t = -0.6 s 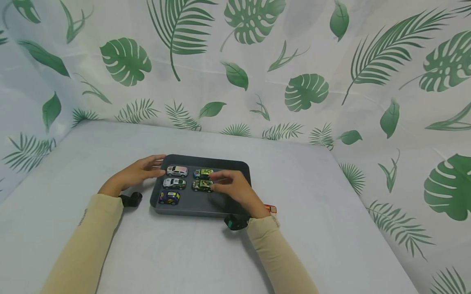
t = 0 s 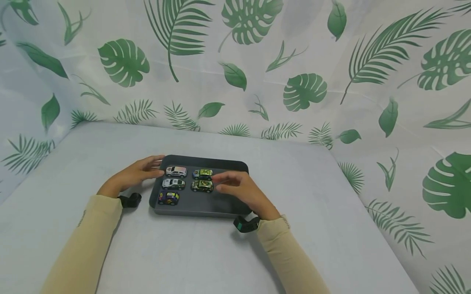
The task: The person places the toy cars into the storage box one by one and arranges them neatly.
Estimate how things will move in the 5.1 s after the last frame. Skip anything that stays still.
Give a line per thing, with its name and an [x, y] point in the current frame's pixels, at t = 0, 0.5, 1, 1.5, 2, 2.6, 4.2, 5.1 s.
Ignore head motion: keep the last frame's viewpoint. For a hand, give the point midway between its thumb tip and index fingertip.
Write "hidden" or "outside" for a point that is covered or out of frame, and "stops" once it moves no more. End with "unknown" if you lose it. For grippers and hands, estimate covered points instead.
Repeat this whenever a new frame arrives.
right hand: [223, 184] [229, 185] [237, 186] [247, 188] [257, 192] [266, 198] [271, 210] [271, 201]

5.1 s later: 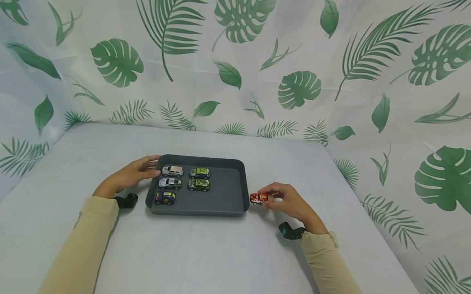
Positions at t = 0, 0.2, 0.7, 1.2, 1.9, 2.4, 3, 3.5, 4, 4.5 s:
red and orange toy car: [261, 198] [259, 195] [252, 193] [246, 192] [235, 192] [227, 193] [216, 195] [209, 194] [203, 196] [198, 197]
right hand: [268, 198] [267, 196] [259, 194] [253, 193] [242, 192] [234, 194] [223, 195] [216, 195] [210, 196] [205, 197]

